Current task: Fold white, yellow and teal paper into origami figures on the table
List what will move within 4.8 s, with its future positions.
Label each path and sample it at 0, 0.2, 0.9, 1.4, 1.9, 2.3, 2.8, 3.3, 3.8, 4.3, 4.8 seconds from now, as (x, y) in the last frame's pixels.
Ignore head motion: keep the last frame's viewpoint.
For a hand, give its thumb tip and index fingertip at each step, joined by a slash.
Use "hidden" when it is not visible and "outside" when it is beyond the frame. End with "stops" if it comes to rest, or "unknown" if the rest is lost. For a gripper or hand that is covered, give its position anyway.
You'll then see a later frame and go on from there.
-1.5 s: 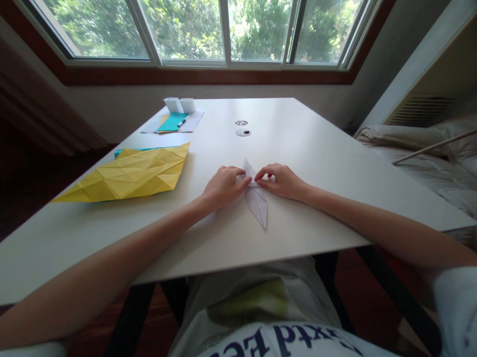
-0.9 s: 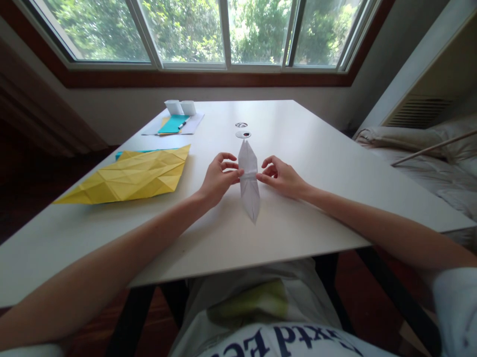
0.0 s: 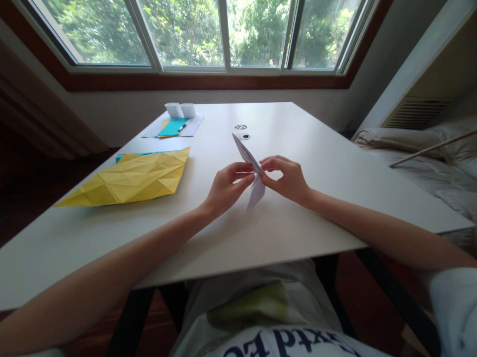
white folded origami paper: (255, 173) (251, 174) (252, 180) (254, 186) (253, 195) (254, 196) (253, 174) stops
left hand: (258, 177)/(255, 169) (258, 175)/(249, 168) (251, 175)/(245, 172) (251, 182)/(253, 178) (244, 190)/(253, 192) (244, 197)/(254, 192) (249, 187)/(249, 190) (250, 183)/(247, 187) (252, 190)/(251, 189) (251, 188)/(254, 189) (252, 185)/(248, 190)
right hand: (260, 175)/(260, 173) (256, 181)/(254, 175) (259, 172)/(263, 166) (260, 181)/(257, 178) (264, 186)/(257, 189) (266, 195)/(256, 188) (261, 184)/(261, 188) (260, 180)/(260, 183) (262, 189)/(260, 188) (261, 187)/(256, 189) (258, 184)/(262, 187)

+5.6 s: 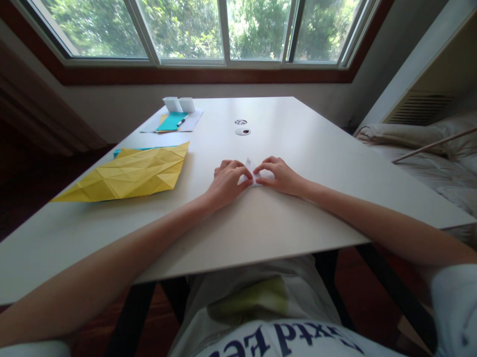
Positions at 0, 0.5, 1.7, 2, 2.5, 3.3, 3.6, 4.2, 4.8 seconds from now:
white folded origami paper: (251, 174) (253, 171) (250, 173) (251, 175) (250, 175) (252, 169) (253, 170) (254, 180) (255, 183)
left hand: (251, 181)/(251, 178) (252, 181)/(251, 181) (251, 183)/(250, 185) (249, 184)/(251, 184) (248, 183)/(250, 184) (241, 172)/(241, 170) (242, 173)/(242, 175) (245, 179)/(244, 179) (245, 182)/(247, 183)
right hand: (257, 180)/(254, 174) (257, 181)/(253, 174) (256, 181)/(255, 181) (261, 181)/(256, 181) (259, 181)/(255, 181) (261, 181)/(259, 170) (263, 181)/(262, 177) (265, 184)/(258, 186) (261, 179)/(262, 178)

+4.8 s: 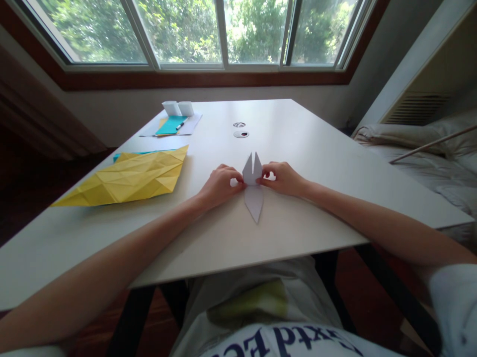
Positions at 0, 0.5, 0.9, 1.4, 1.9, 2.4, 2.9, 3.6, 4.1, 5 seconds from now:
white folded origami paper: (253, 185) (253, 186) (254, 179) (255, 164) (251, 162) (252, 161) (252, 162) (248, 157) stops
left hand: (243, 185)/(245, 185) (246, 185)/(245, 185) (239, 181)/(245, 172) (254, 179)/(245, 159) (253, 176)/(243, 162) (253, 179)/(245, 167) (253, 179)/(243, 167) (247, 171)/(242, 168) (255, 178)/(246, 173) (244, 172)/(244, 172)
right hand: (259, 181)/(260, 181) (259, 181)/(258, 181) (260, 174)/(259, 173) (255, 179)/(256, 176) (256, 176)/(255, 171) (257, 172)/(259, 172) (256, 182)/(256, 182) (257, 175)/(255, 177) (254, 182)/(254, 176) (254, 181)/(252, 174)

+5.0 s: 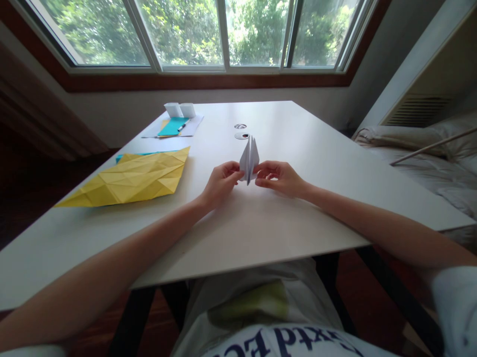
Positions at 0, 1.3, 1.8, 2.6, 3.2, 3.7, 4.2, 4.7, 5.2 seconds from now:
white folded origami paper: (250, 161) (250, 161) (251, 165) (251, 166) (251, 164) (250, 162) (251, 163) (252, 170) (250, 180)
left hand: (246, 173)/(246, 173) (248, 168)/(246, 171) (250, 174)/(241, 170) (252, 175)/(249, 176) (255, 183)/(243, 166) (253, 180)/(243, 170) (255, 184)/(245, 177) (251, 178)/(245, 183) (249, 187)/(240, 186)
right hand: (256, 183)/(254, 175) (259, 173)/(262, 157) (256, 182)/(255, 176) (256, 181)/(255, 177) (259, 176)/(261, 160) (256, 175)/(256, 165) (257, 176)/(257, 171) (258, 175)/(259, 179) (258, 184)/(260, 181)

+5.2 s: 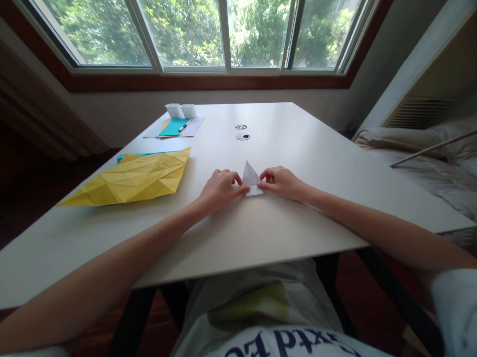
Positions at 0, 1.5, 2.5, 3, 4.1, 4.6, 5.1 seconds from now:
white folded origami paper: (251, 180) (254, 185) (256, 188) (256, 191) (253, 186) (254, 170) (261, 182)
left hand: (250, 188)/(241, 187) (248, 189)/(249, 191) (247, 197)/(253, 196) (245, 200)/(256, 200) (252, 187)/(248, 182) (250, 178)/(251, 168) (249, 177)/(252, 173)
right hand: (259, 185)/(261, 182) (261, 187)/(259, 188) (264, 193)/(260, 195) (261, 195)/(258, 192) (257, 195)/(257, 187) (257, 180)/(256, 171) (263, 176)/(261, 174)

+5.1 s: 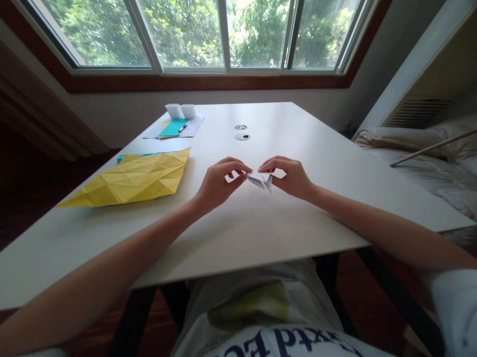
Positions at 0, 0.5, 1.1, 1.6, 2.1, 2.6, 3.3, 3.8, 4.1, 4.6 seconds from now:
white folded origami paper: (260, 181) (256, 194) (255, 196) (254, 191) (254, 192) (255, 197) (255, 196) (257, 195) (261, 197) (261, 201)
left hand: (248, 176)/(252, 173) (246, 186)/(252, 188) (243, 192)/(252, 192) (246, 195)/(248, 194) (247, 189)/(250, 182) (247, 193)/(254, 197) (244, 193)/(251, 193) (248, 191)/(251, 192) (252, 194)/(254, 195) (253, 198)/(256, 199)
right hand: (262, 176)/(261, 174) (265, 187)/(257, 187) (268, 195)/(257, 191) (260, 184)/(260, 188) (259, 187)/(252, 172) (258, 187)/(254, 186) (258, 188)/(254, 186) (259, 183)/(255, 175) (260, 182)/(256, 173) (263, 179)/(260, 179)

